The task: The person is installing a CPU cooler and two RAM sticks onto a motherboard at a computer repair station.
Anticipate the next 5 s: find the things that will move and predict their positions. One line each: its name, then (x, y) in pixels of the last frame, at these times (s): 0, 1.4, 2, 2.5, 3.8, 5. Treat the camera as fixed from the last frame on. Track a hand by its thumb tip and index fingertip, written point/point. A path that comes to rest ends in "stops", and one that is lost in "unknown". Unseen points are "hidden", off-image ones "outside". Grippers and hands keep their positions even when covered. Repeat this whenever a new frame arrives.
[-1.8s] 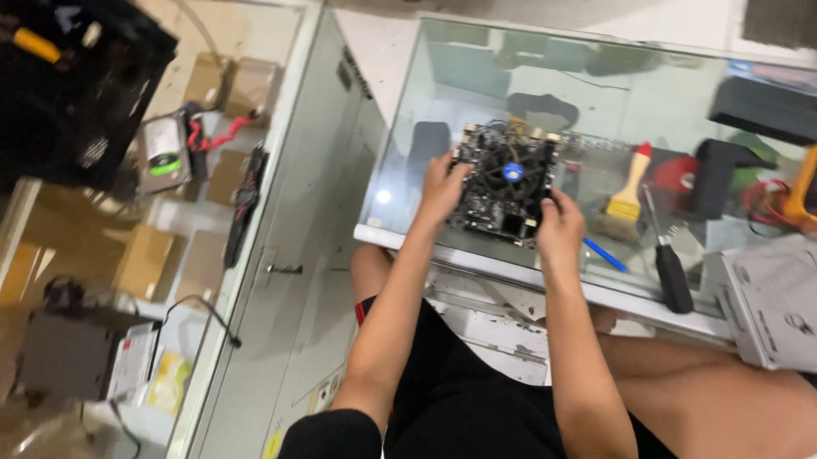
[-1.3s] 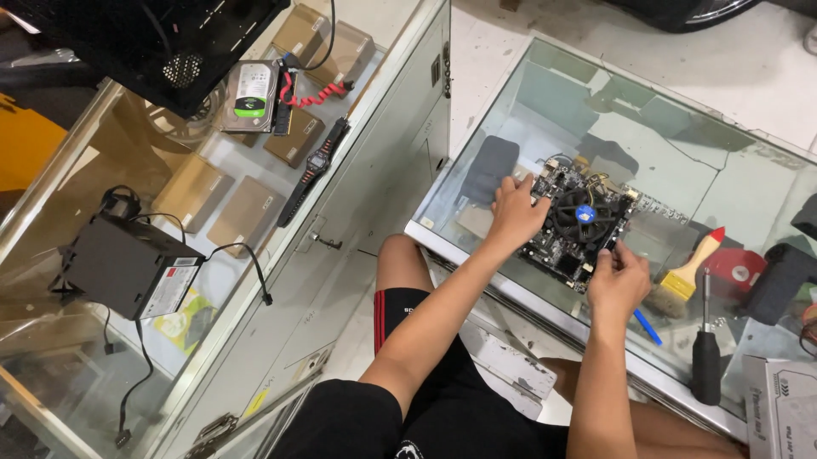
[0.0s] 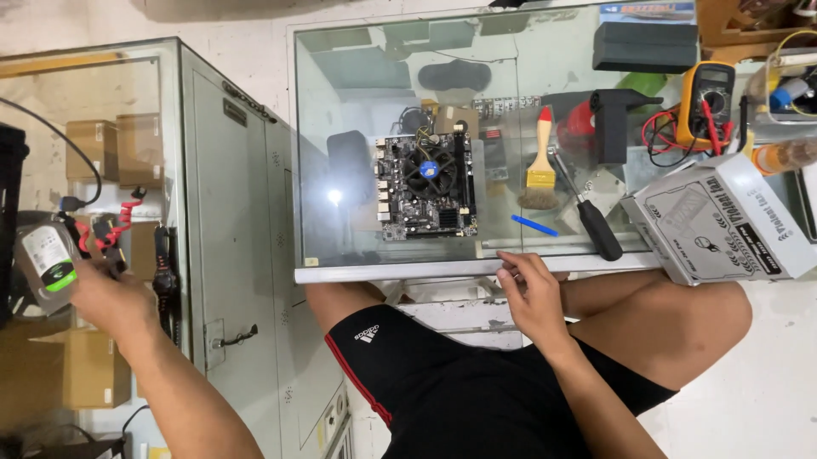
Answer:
black RAM stick: (110, 250) (490, 234) (526, 222) (540, 213) (486, 155) (496, 161)
left hand: (116, 282)/(107, 262) (477, 271)/(492, 254) (465, 260)/(441, 236) (446, 253)/(444, 230) (447, 253)/(455, 223) (444, 253)/(450, 223)
right hand: (500, 271)/(498, 253) (499, 243)/(500, 227) (537, 214)/(539, 202) (562, 201)/(554, 189) (504, 150)/(485, 133) (501, 160)/(504, 145)

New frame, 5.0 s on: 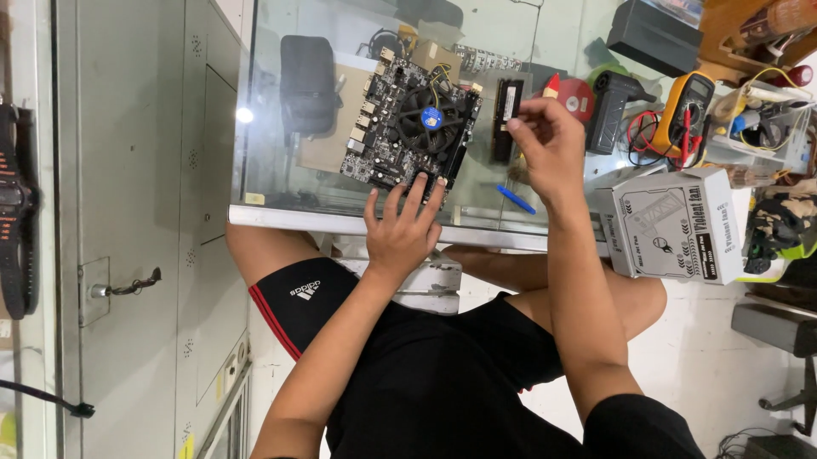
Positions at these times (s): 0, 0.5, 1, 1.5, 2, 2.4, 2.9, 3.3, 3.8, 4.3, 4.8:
black RAM stick: (507, 121) (478, 134) (465, 138) (462, 135) (462, 137) (461, 139) (459, 141) (446, 152) (438, 153) stops
left hand: (424, 213)/(441, 182) (423, 213)/(442, 180) (425, 213)/(442, 182) (425, 213)/(442, 183) (425, 212)/(441, 182) (426, 212)/(442, 182) (426, 212)/(439, 181) (426, 179)/(402, 172) (398, 160)/(366, 123) (400, 159)/(375, 127) (395, 153)/(384, 130)
right hand: (511, 121)/(519, 105) (483, 148)/(472, 149) (471, 147)/(463, 149) (472, 146)/(464, 147) (472, 148)/(463, 147) (475, 148)/(461, 147) (478, 137)/(465, 126) (483, 120)/(485, 116) (475, 140)/(478, 133) (475, 139)/(473, 132) (484, 132)/(476, 134)

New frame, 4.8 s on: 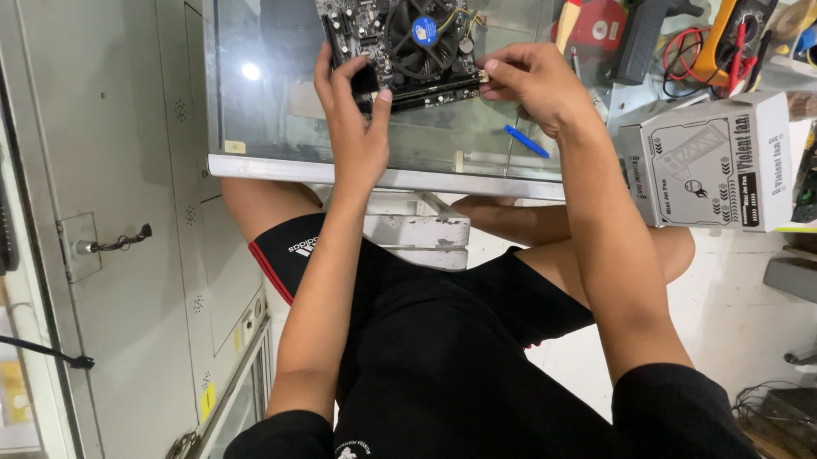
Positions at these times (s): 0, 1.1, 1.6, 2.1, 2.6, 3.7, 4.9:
black motherboard with CPU cooler: (401, 43) (405, 51) (406, 59) (407, 62) (407, 51) (410, 41) (408, 48)
left hand: (382, 90)/(368, 63) (381, 83)/(368, 61) (381, 83)/(370, 68) (382, 83)/(378, 91) (383, 80)/(367, 90) (373, 135)/(366, 94) (380, 98)/(384, 109)
right hand: (487, 62)/(479, 66) (478, 78)/(477, 68) (478, 78)/(478, 67) (478, 77)/(480, 69) (477, 80)/(479, 70) (496, 90)/(490, 83) (488, 63)/(488, 85)

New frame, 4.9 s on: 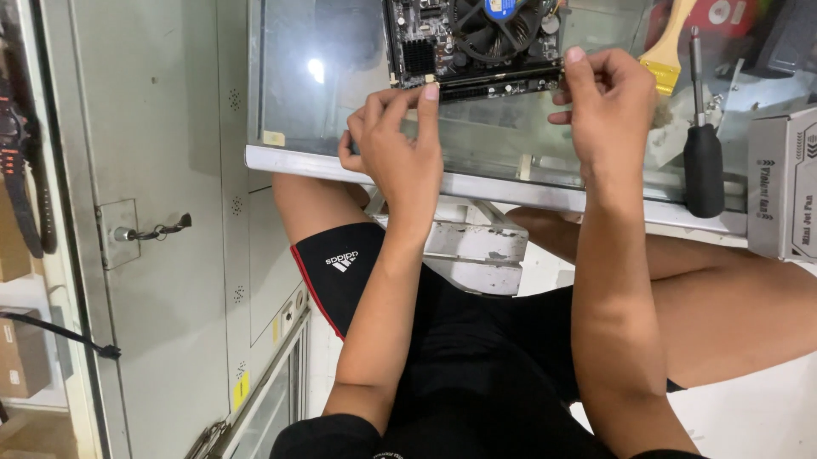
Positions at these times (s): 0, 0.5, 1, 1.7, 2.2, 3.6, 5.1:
black motherboard with CPU cooler: (475, 29) (478, 37) (476, 66) (478, 67) (483, 54) (498, 42) (503, 49)
black RAM stick: (498, 77) (500, 75) (500, 75) (502, 75) (504, 71) (523, 62) (513, 76)
left hand: (435, 90)/(439, 103) (443, 71)/(421, 93) (443, 73)/(434, 100) (445, 71)/(436, 76) (417, 77)/(445, 79) (427, 85)/(432, 30) (461, 104)/(444, 43)
right hand: (574, 50)/(571, 78) (560, 57)/(570, 66) (564, 56)/(568, 82) (565, 56)/(567, 67) (588, 41)/(582, 68) (616, 50)/(628, 62) (559, 127)/(603, 61)

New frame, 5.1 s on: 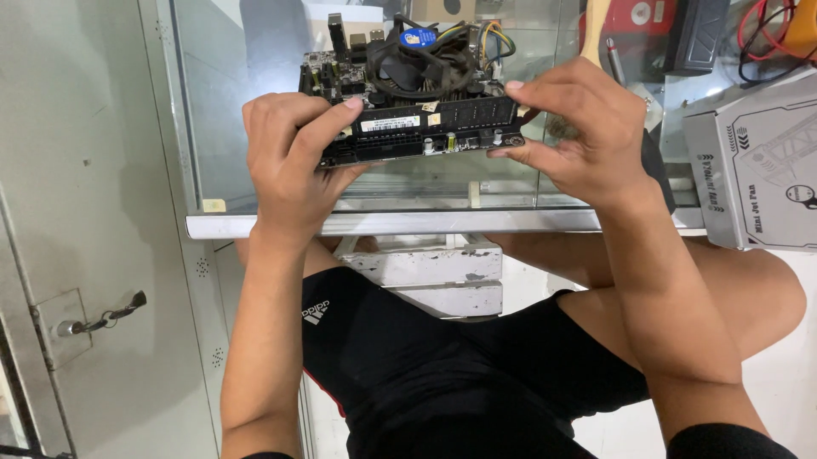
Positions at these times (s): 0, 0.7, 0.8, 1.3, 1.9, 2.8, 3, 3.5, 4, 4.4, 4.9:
black motherboard with CPU cooler: (415, 96) (399, 96) (398, 97) (395, 100) (404, 96) (416, 94) (419, 101) (409, 114) (402, 114) (393, 112) (386, 122)
black RAM stick: (431, 120) (440, 146) (440, 149) (437, 152) (466, 136) (471, 171) (470, 185) (473, 191) (472, 191) (465, 187) (467, 185)
left hand: (384, 155)/(352, 101) (380, 165)/(379, 151) (379, 172)/(378, 153) (388, 179)/(381, 157) (418, 184)/(413, 164) (410, 203)/(298, 119) (420, 207)/(296, 132) (413, 210)/(291, 137) (411, 214)/(282, 150) (410, 218)/(279, 167) (404, 231)/(273, 193)
right hand: (491, 159)/(517, 92) (487, 153)/(497, 128) (485, 155)/(496, 129) (482, 157)/(491, 134) (517, 98)/(517, 69) (529, 153)/(540, 110) (526, 166)/(545, 111) (552, 181)/(548, 115) (539, 175)/(547, 116) (529, 165)/(534, 107) (519, 175)/(552, 155)

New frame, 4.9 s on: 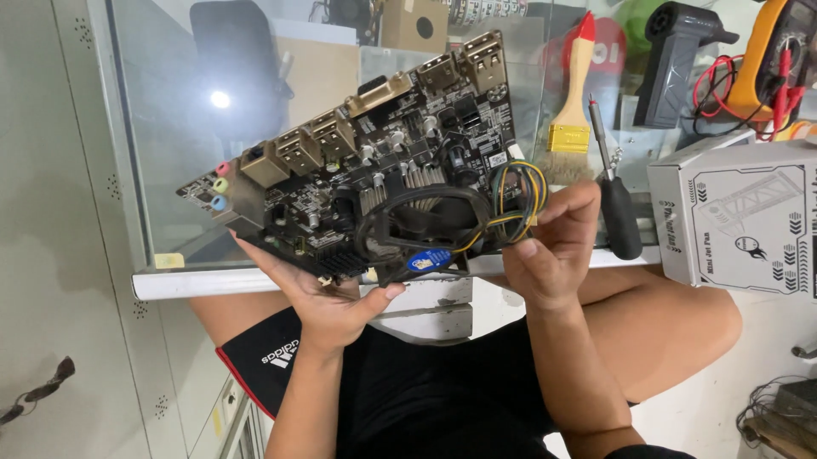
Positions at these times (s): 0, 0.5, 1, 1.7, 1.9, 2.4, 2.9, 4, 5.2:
black motherboard with CPU cooler: (377, 172) (396, 158) (410, 163) (410, 149) (394, 138) (412, 133) (409, 130) (405, 143) (388, 116)
black RAM stick: (462, 242) (465, 241) (464, 249) (467, 222) (468, 208) (492, 173) (484, 125) (476, 129) (453, 95)
left hand: (392, 281)/(241, 242) (381, 290)/(255, 214) (386, 271)/(267, 212) (393, 259)/(279, 203) (397, 252)/(272, 192) (402, 269)/(305, 201) (398, 272)/(356, 210) (323, 255)/(252, 193) (325, 139)/(280, 85)
right hand: (523, 241)/(552, 217) (535, 213)/(560, 194) (534, 219)/(557, 194) (527, 187)/(547, 168) (537, 168)/(551, 144) (543, 101)/(543, 84) (508, 33)/(501, 28) (488, 164)/(520, 119) (485, 109)/(484, 82)

